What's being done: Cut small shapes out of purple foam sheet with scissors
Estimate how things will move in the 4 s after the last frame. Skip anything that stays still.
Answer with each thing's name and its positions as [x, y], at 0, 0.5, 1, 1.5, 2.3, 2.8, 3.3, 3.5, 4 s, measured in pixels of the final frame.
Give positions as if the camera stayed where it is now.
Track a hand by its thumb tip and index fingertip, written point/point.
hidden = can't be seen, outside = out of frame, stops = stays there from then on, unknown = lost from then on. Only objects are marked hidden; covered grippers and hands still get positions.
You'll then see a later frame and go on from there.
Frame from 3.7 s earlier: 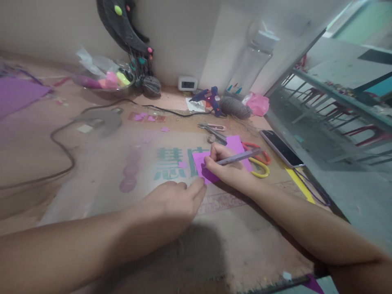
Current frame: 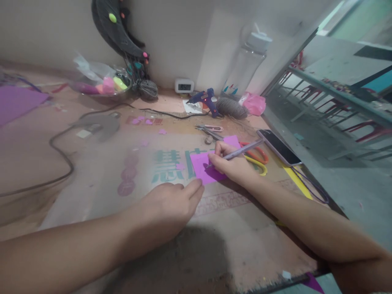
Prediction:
small purple foam sheet: [213, 164] [213, 164] [210, 169] [205, 179] [205, 180] [205, 180] [206, 180] [206, 180] [209, 178]
lavender pen: [237, 152] [240, 151] [241, 153] [235, 163] [233, 159] [231, 160] [232, 157] [232, 158] [243, 157]
left hand: [185, 202]/[196, 194] [190, 197]/[191, 193] [195, 201]/[192, 194] [183, 204]/[201, 194] [187, 207]/[198, 196] [186, 206]/[199, 196] [187, 206]/[199, 195] [187, 205]/[200, 194] [193, 213]/[206, 197]
right hand: [207, 154]/[219, 160] [209, 147]/[214, 154] [211, 145]/[215, 152] [199, 162]/[212, 164] [205, 160]/[216, 164] [200, 163]/[213, 166] [205, 161]/[217, 165] [204, 160]/[216, 164] [210, 146]/[210, 150]

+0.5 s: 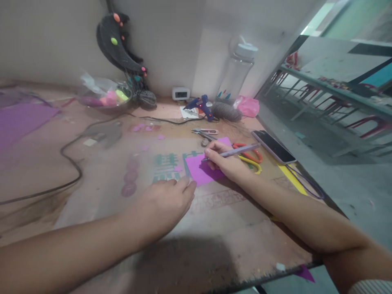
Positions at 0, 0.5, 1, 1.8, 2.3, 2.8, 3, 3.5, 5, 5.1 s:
small purple foam sheet: [208, 165] [206, 169] [201, 179] stops
lavender pen: [231, 152] [233, 153] [227, 163] [226, 159] [224, 160] [225, 157] [225, 158] [234, 157] [218, 176] [221, 178]
left hand: [187, 196]/[189, 194] [192, 200]/[189, 194] [182, 203]/[199, 194] [185, 206]/[195, 196] [185, 205]/[197, 196] [185, 205]/[197, 195] [185, 204]/[197, 194] [190, 211]/[203, 196] [209, 202]/[212, 190] [209, 202]/[212, 189]
right hand: [202, 149]/[209, 156] [205, 147]/[210, 154] [195, 164]/[206, 165] [200, 162]/[211, 165] [195, 164]/[208, 166] [201, 163]/[211, 165] [200, 161]/[211, 164] [204, 148]/[204, 152] [201, 171]/[202, 168] [202, 175]/[204, 173]

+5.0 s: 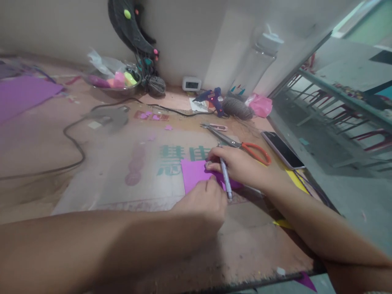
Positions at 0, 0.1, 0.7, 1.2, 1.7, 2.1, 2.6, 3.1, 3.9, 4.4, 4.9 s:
small purple foam sheet: [208, 175] [209, 175] [208, 166] [206, 162] [206, 162] [207, 163] [206, 162] [206, 164] [206, 166] stops
lavender pen: [225, 174] [228, 176] [233, 171] [217, 164] [220, 165] [229, 164] [222, 162] [226, 169] [256, 135] [240, 147] [231, 147]
left hand: [214, 200]/[217, 188] [214, 200]/[217, 186] [216, 196]/[214, 178] [216, 192]/[212, 174] [216, 191]/[213, 173] [216, 193]/[214, 172] [216, 192]/[215, 171] [217, 192]/[214, 174] [219, 196]/[212, 175] [214, 195]/[215, 177] [215, 198]/[214, 179]
right hand: [207, 168]/[209, 165] [208, 171]/[210, 169] [207, 159]/[207, 157] [206, 155]/[203, 158] [206, 156]/[204, 157] [209, 156]/[208, 157] [207, 154]/[208, 156] [206, 158]/[207, 160] [224, 120]/[209, 136] [207, 143]/[212, 152] [204, 149]/[214, 153]

